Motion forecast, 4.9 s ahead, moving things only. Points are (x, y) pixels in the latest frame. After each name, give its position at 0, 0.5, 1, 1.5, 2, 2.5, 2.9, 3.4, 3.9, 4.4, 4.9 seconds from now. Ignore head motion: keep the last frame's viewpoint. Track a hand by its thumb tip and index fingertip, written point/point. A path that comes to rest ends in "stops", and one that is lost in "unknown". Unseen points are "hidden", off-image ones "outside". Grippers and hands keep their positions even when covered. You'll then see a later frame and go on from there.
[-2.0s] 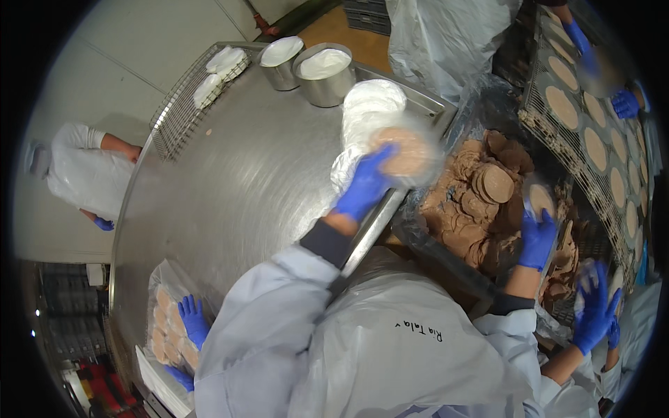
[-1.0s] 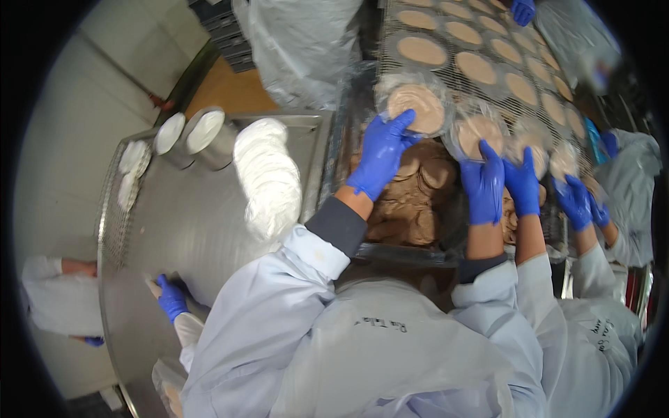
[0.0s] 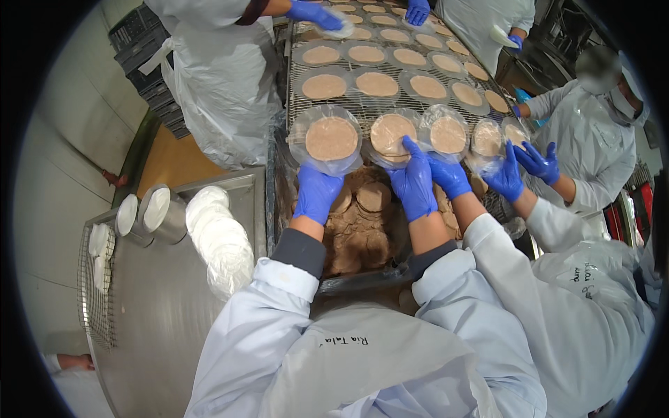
patty stack with plastic sheets: (393, 137) (255, 224) (156, 355) (156, 355) hidden hidden hidden hidden hidden hidden hidden
patty stack with plastic sheets: hidden hidden (345, 123) (330, 189) (317, 153) (294, 181) (258, 203) (324, 151) (146, 348) (162, 380) hidden
patty on plastic sheet: hidden hidden (400, 123) (400, 91) hidden hidden hidden hidden hidden hidden hidden
patty on plastic sheet: hidden hidden hidden hidden (386, 118) (381, 155) (326, 115) hidden hidden hidden hidden
patty on plastic sheet: hidden hidden hidden hidden hidden (380, 98) (380, 98) (389, 133) (404, 116) hidden hidden
patty stack with plastic sheets: hidden hidden hidden hidden hidden hidden hidden hidden hidden (396, 124) (349, 171)
left hand: (341, 153)/(337, 137) (250, 219)/(258, 203) (214, 236)/(212, 225) (311, 187)/(321, 180) (283, 136)/(311, 131) (285, 183)/(293, 173) (239, 195)/(264, 183) (326, 147)/(330, 140) (148, 337)/(150, 327) (285, 159)/(299, 155) (311, 176)/(300, 167)
right hand: (409, 137)/(401, 133) (310, 176)/(305, 165) (386, 130)/(374, 134) (405, 107)/(398, 102) (402, 132)/(389, 120) (410, 142)/(387, 135) (303, 163)/(312, 128) (403, 129)/(386, 123) (408, 128)/(404, 116) (420, 145)/(400, 136) (390, 159)/(354, 153)

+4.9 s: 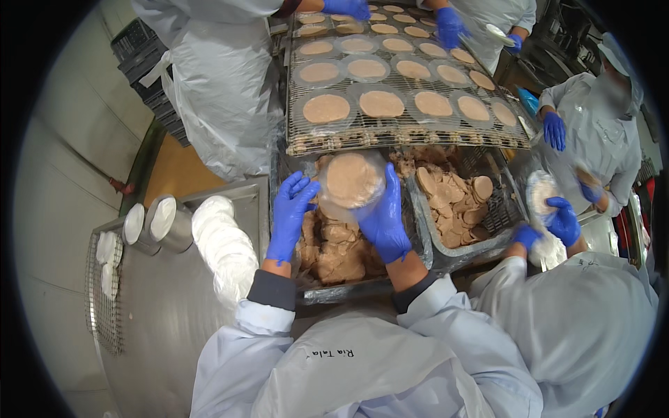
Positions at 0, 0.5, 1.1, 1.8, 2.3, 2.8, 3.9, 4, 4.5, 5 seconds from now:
patty stack with plastic sheets: (350, 179) (328, 172) (317, 175) (334, 165) (176, 315) (162, 412) hidden hidden hidden hidden
patty stack with plastic sheets: hidden hidden (379, 103) (379, 103) (371, 182) (338, 195) (318, 201) (346, 188) (408, 149) (194, 287)
patty on plastic sheet: hidden hidden hidden hidden hidden hidden (325, 129) (325, 129) (332, 167) hidden
left hand: (313, 184)/(303, 175) (299, 153)/(321, 144) (303, 167)/(320, 160) (308, 141)/(328, 136) (173, 321)/(179, 310) (197, 263)/(196, 254) (233, 265)/(235, 260) (237, 233)/(241, 225) (308, 159)/(337, 148) (192, 300)/(187, 294)
right hand: (391, 166)/(355, 161) (375, 142)/(395, 106) (336, 187)/(332, 163) (409, 142)/(395, 146) (395, 170)/(389, 165) (372, 171)/(358, 167) (339, 189)/(331, 183) (371, 176)/(356, 172) (420, 157)/(415, 143) (360, 156)/(352, 151)

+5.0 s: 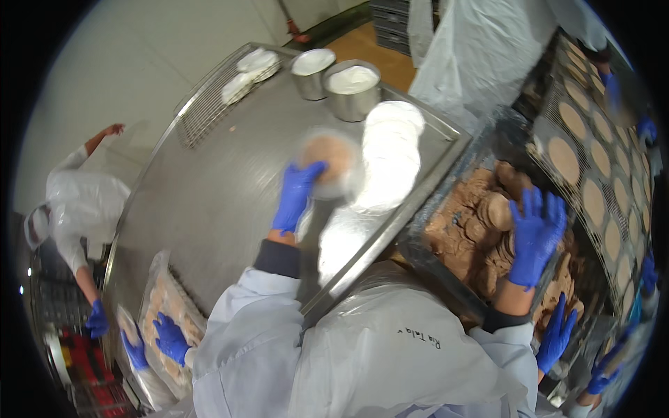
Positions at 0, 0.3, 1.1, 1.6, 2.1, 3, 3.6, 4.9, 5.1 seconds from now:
patty stack with plastic sheets: (328, 160) (226, 209) (226, 209) hidden hidden hidden hidden hidden hidden
patty stack with plastic sheets: hidden (560, 169) (500, 191) (541, 167) (477, 158) (455, 168) (239, 178) hidden hidden
patty on plastic sheet: hidden (590, 213) (601, 197) hidden hidden hidden hidden hidden hidden
patty on plastic sheet: hidden hidden hidden (562, 229) (597, 154) hidden hidden hidden hidden
patty stack with plastic sheets: hidden hidden hidden hidden hidden (572, 241) (595, 239) (603, 241) (609, 255)
patty on plastic sheet: hidden hidden hidden hidden hidden hidden hidden (535, 155) (537, 177)
left hand: (317, 168)/(314, 159) (315, 161)/(317, 148) (492, 161)/(502, 174) (542, 162)/(543, 163) (465, 145)/(476, 146) (428, 173)/(431, 158) (332, 143)/(332, 133) (493, 148)/(502, 145) (542, 178)/(548, 171)
right hand: (560, 202)/(550, 189) (586, 205)/(569, 191) (596, 214)/(591, 200) (581, 243)/(568, 219) (578, 158)/(610, 156) (547, 239)/(542, 227) (575, 234)/(566, 212) (578, 225)/(571, 207) (578, 242)/(577, 229)

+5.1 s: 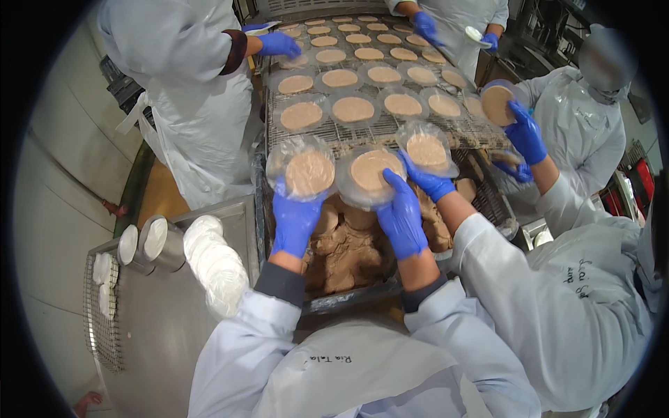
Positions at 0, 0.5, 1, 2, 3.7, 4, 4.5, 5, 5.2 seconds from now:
patty stack with plastic sheets: (375, 170) (227, 260) (177, 392) hidden hidden hidden hidden hidden hidden
patty stack with plastic sheets: hidden (310, 130) (307, 158) (309, 173) (174, 393) stops
patty on plastic sheet: hidden (366, 124) (366, 150) hidden hidden hidden hidden hidden hidden
patty stack with plastic sheets: hidden hidden hidden hidden (202, 277) (163, 357) stops
patty stack with plastic sheets: hidden hidden hidden hidden (365, 195) (322, 199) (376, 159) (309, 193) (309, 207)
patty on plastic sheet: hidden hidden hidden hidden (301, 129) (301, 129) (311, 164) hidden hidden
left hand: (302, 176)/(311, 160) (225, 274)/(217, 258) (272, 195)/(279, 184) (281, 155)/(302, 148) (207, 284)/(207, 272) (229, 294)/(230, 289) (322, 181)/(310, 164) (282, 187)/(302, 178) (295, 202)/(304, 195)
right hand: (387, 171)/(383, 160) (293, 199)/(294, 185) (374, 166)/(364, 161) (380, 163)/(362, 155) (380, 186)/(374, 179) (340, 196)/(334, 189) (384, 163)/(374, 158) (325, 180)/(332, 161) (351, 172)/(350, 161)

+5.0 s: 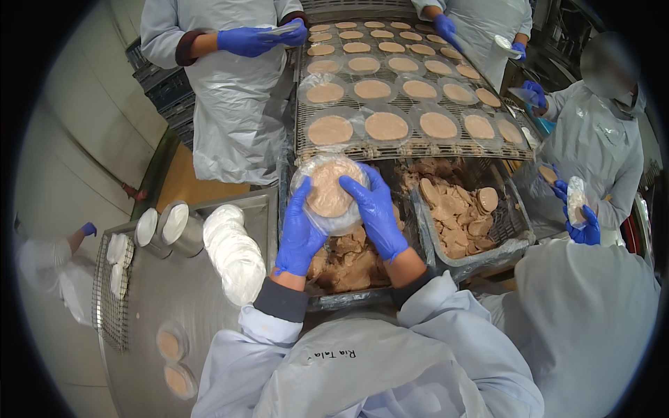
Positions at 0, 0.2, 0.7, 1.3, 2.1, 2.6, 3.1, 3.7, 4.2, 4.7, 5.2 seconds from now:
patty stack with plastic sheets: (332, 189) (330, 204) (334, 171) (186, 285) (178, 313) stops
patty on plastic sheet: (386, 126) (386, 126) (396, 159) hidden hidden hidden hidden hidden hidden hidden hidden
patty stack with plastic sheets: hidden hidden hidden (337, 135) (334, 188) (311, 205) (319, 192) (318, 220) (316, 188) (193, 383) (193, 383)
patty on plastic sheet: hidden hidden hidden (390, 135) (407, 168) (385, 137) (395, 161) hidden hidden hidden hidden
patty on plastic sheet: hidden hidden hidden hidden hidden hidden hidden (383, 136) (392, 167) (380, 122) (387, 161)
patty stack with plastic sheets: hidden hidden hidden hidden hidden hidden hidden hidden hidden (325, 133) (327, 158)
left hand: (304, 184)/(324, 176) (315, 200)/(325, 194) (327, 176)/(328, 167) (194, 288)/(183, 280) (328, 193)/(333, 183) (287, 192)/(308, 188) (309, 191)/(314, 183) (304, 203)/(319, 197) (315, 199)/(314, 189) (227, 289)/(225, 274) (324, 161)/(334, 162)
right hand: (347, 179)/(355, 161) (373, 173)/(372, 162) (408, 168)/(407, 163) (382, 170)/(374, 167) (411, 173)/(407, 166) (386, 180)/(369, 178) (409, 160)/(398, 153) (385, 179)/(379, 172) (396, 171)/(397, 165) (392, 135)/(391, 127) (401, 161)/(394, 153)

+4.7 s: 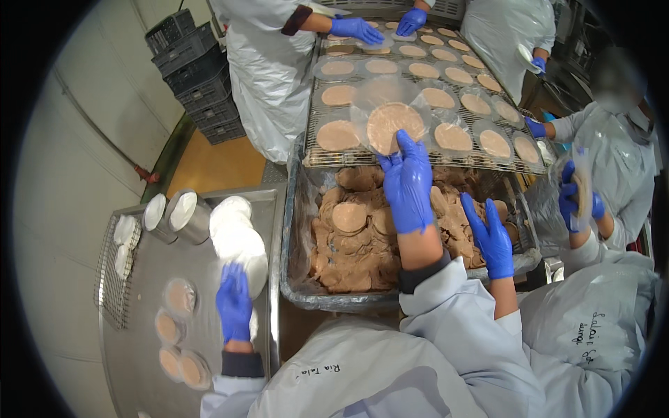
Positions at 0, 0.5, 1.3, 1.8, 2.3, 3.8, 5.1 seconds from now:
patty on plastic sheet: (395, 127) (399, 167) (397, 139) (410, 160) hidden hidden hidden
patty stack with plastic sheets: (339, 135) (338, 160) (305, 213) (297, 197) (212, 304) (189, 341) (189, 341)
patty stack with plastic sheets: hidden hidden hidden hidden hidden (336, 153) (357, 162)
patty stack with plastic sheets: hidden hidden hidden hidden hidden (394, 177) (427, 153)
left hand: (230, 279)/(230, 264) (336, 162)/(347, 163) (284, 200)/(302, 198) (303, 195)/(309, 187) (215, 309)/(223, 297) (310, 186)/(321, 178) (349, 178)/(349, 162)
right hand: (405, 142)/(406, 133) (413, 169)/(408, 160) (400, 193)/(391, 193) (420, 160)/(413, 153) (340, 190)/(334, 183) (420, 169)/(401, 159) (441, 157)/(425, 151)

